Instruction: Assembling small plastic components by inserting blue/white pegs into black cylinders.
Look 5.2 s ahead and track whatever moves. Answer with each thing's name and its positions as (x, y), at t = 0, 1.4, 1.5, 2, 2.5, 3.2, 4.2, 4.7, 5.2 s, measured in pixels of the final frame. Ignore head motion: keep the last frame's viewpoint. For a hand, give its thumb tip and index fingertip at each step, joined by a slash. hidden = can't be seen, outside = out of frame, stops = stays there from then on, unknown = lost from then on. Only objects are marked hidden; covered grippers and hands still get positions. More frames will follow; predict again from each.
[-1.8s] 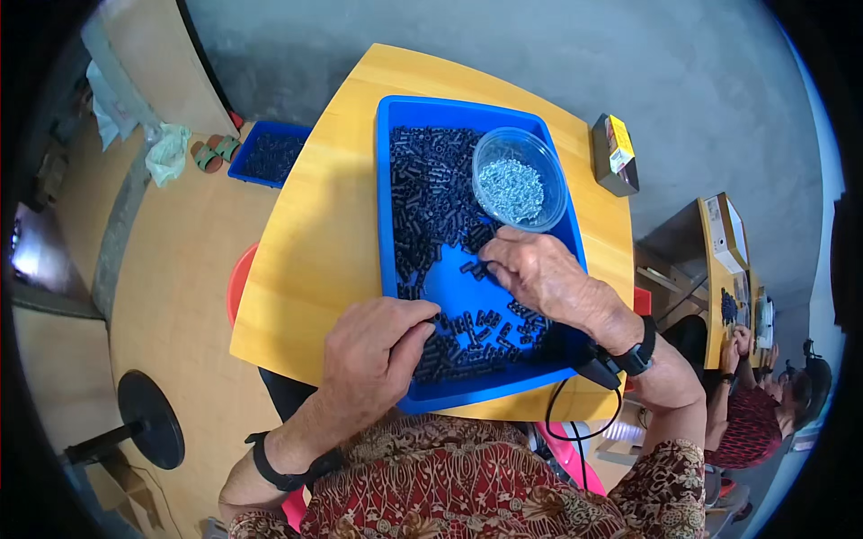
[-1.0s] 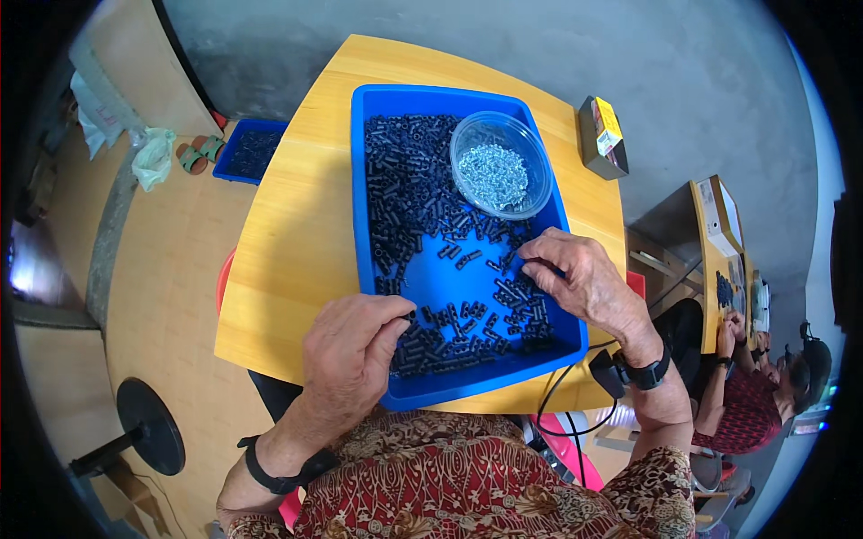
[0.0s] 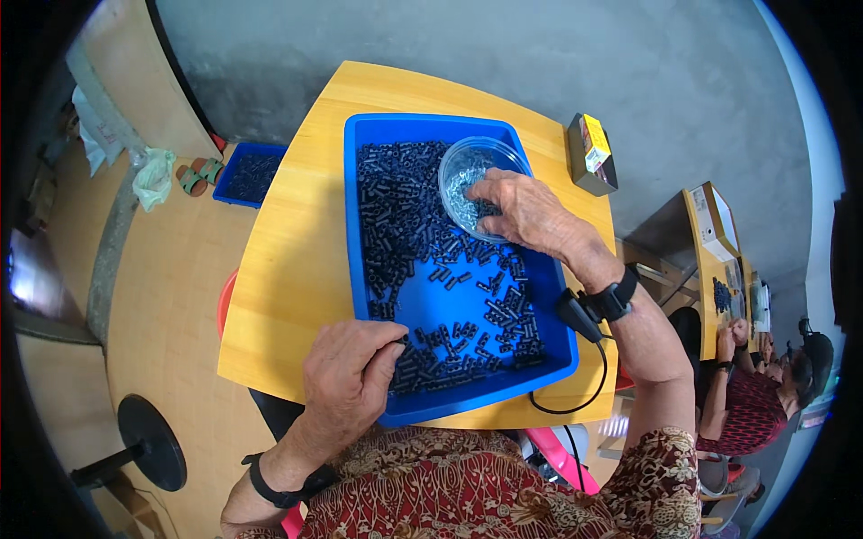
black plastic cylinder: (403, 340) (372, 321) (375, 321) (377, 320) (383, 318) (421, 320) stops
left hand: (395, 345)/(398, 334) (371, 332)/(368, 316) (373, 332)/(370, 316) (375, 332)/(372, 315) (379, 329)/(376, 310) (416, 335)/(413, 316) (416, 333)/(414, 319) (420, 327)/(418, 314) (416, 321)/(421, 308)
right hand: (486, 211)/(482, 196) (475, 213)/(474, 205) (468, 222)/(465, 210) (412, 309)/(406, 293) (410, 309)/(403, 298) (438, 315)/(434, 312) (436, 328)/(434, 322) (438, 329)/(436, 315) (432, 327)/(432, 313)

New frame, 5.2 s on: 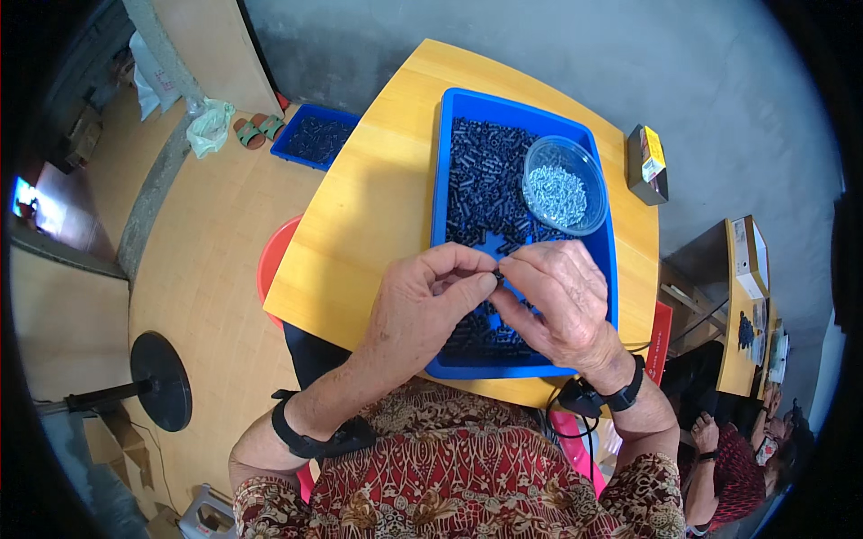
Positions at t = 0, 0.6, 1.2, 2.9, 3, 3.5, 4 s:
black plastic cylinder: (498, 276) (498, 273) (499, 268) (466, 251) (457, 256) (445, 272) (433, 273)
left hand: (490, 277)/(493, 269) (485, 272)/(490, 267) (486, 272)/(493, 267) (462, 263)/(466, 253) (452, 267)/(455, 261) (442, 284)/(441, 276) (430, 285)/(432, 277)
right hand: (500, 288)/(509, 269) (496, 289)/(511, 272) (496, 282)/(514, 260) (537, 276)/(533, 246) (550, 275)/(549, 258) (555, 274)/(547, 257) (536, 283)/(524, 261)

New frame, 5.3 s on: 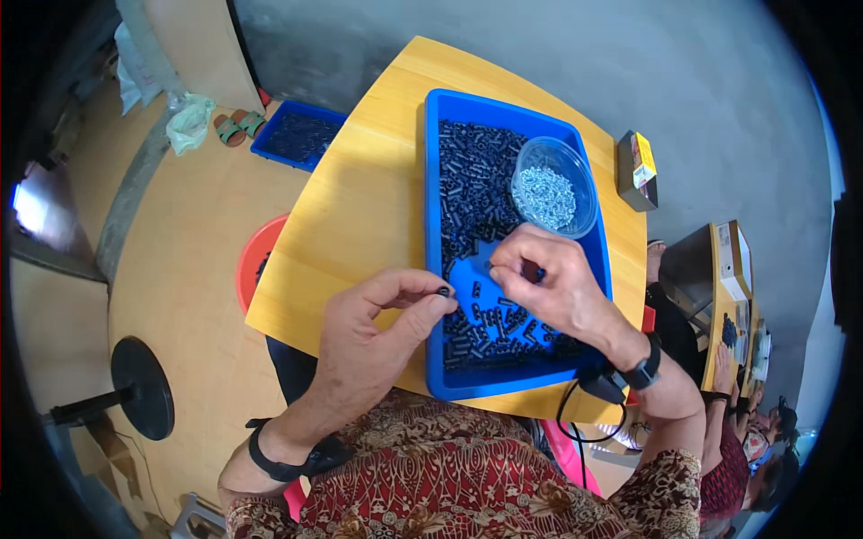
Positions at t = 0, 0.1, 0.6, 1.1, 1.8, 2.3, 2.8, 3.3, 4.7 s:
black plastic cylinder: (444, 291) (459, 286) (489, 287) (493, 266) (495, 273) (508, 282) (508, 287) (508, 295) (536, 282)
black plastic cylinder: (489, 265) (491, 275) (497, 293) (502, 284) (507, 284) (530, 274) (521, 284) (516, 292) (541, 284)
bunch of black plastic cylinders: (535, 274) (543, 283) (548, 292) (553, 301) (556, 304) (577, 286) (574, 309) (563, 322) hidden
left hand: (439, 302)/(442, 291) (457, 302)/(460, 282) (486, 300)/(480, 283) (489, 277)/(490, 265) (489, 284)/(489, 265) (502, 294)/(505, 278) (499, 298)/(499, 284) (503, 305)/(499, 288) (525, 284)/(531, 288)
right hand: (497, 275)/(497, 269) (497, 288)/(498, 277) (507, 302)/(507, 288) (501, 293)/(510, 280) (504, 296)/(514, 279) (530, 286)/(532, 270) (523, 298)/(536, 286) (516, 302)/(525, 290) (528, 297)/(547, 266)

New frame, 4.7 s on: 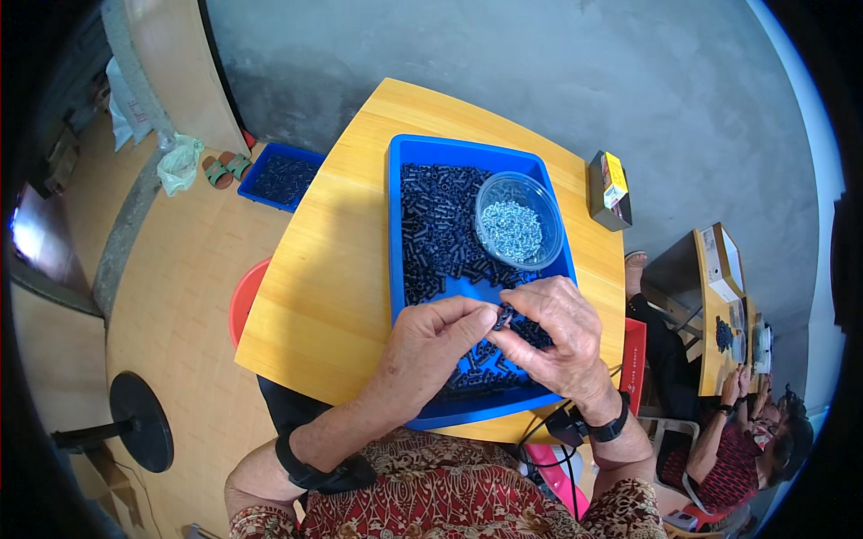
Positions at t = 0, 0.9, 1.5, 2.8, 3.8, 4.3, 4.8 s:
black plastic cylinder: (500, 315) (387, 290) (303, 268) hidden hidden hidden hidden
black plastic cylinder: hidden hidden hidden hidden (479, 330) (456, 355) (448, 345)
left hand: (490, 318)/(498, 321) (493, 327)/(494, 333) (299, 272)/(304, 250) (265, 304)/(277, 295) (393, 348)/(402, 337) (447, 361)/(445, 352) (442, 357)/(445, 342)
right hand: (493, 330)/(508, 300) (496, 329)/(505, 320) (512, 312)/(517, 283) (530, 327)/(531, 315) (487, 342)/(489, 332) (461, 367)/(463, 351) (451, 364)/(457, 344)

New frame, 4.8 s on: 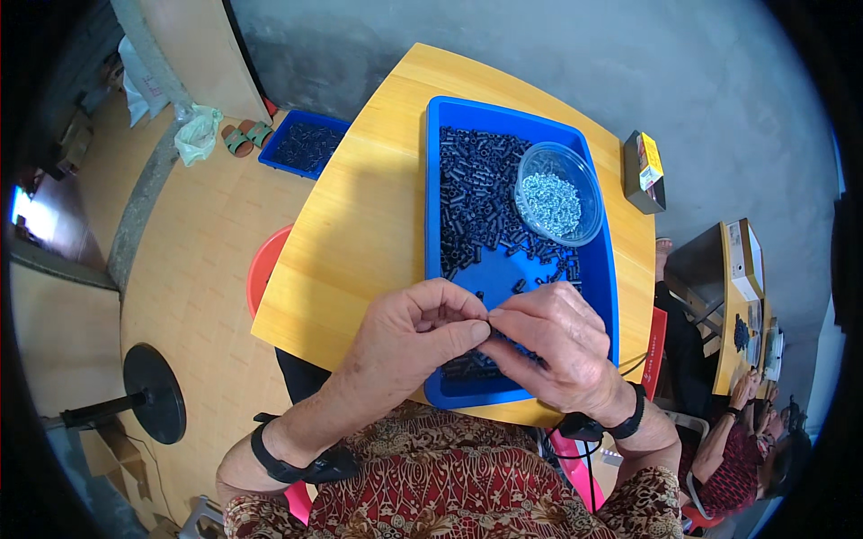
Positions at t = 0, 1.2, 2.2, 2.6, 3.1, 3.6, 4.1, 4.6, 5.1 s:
black plastic cylinder: (488, 321) (491, 280) (464, 295) (465, 296) (466, 295) (465, 294) (463, 290) (501, 303) (525, 316)
black plastic cylinder: hidden hidden hidden hidden hidden hidden hidden (533, 292) (536, 310)
left hand: (482, 333)/(485, 317) (481, 292)/(486, 282) (459, 306)/(460, 294) (458, 307)/(459, 295) (461, 306)/(460, 295) (457, 305)/(461, 294) (459, 298)/(460, 290) (494, 316)/(495, 302) (523, 330)/(521, 318)
right hand: (489, 341)/(500, 320) (576, 293)/(574, 274) (544, 291)/(528, 254) (527, 288)/(520, 268) (493, 297)/(489, 280) (485, 313)/(476, 299) (499, 305)/(483, 291) (535, 301)/(530, 281) (539, 318)/(540, 299)

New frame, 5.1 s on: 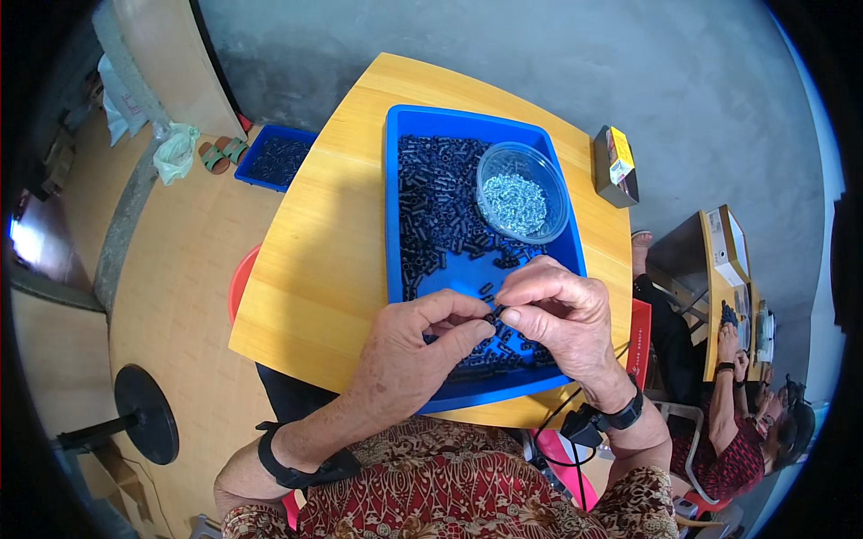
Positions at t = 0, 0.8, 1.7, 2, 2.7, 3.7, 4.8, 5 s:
black plastic cylinder: (489, 318) (472, 308) (474, 303) (475, 303) hidden (474, 303) (491, 311) (492, 312)
black plastic cylinder: (499, 311) (500, 293) hidden hidden hidden hidden hidden hidden
left hand: (488, 332)/(487, 321) (463, 305)/(474, 299) (472, 310)/(472, 306) (472, 314)/(470, 308) unknown
right hand: (503, 319)/(502, 300) (503, 300)/(500, 288) (529, 216)/(518, 198) (514, 225)/(511, 212) (517, 217)/(519, 218) (516, 226)/(514, 218) (514, 311)/(516, 295) (513, 318)/(514, 307)

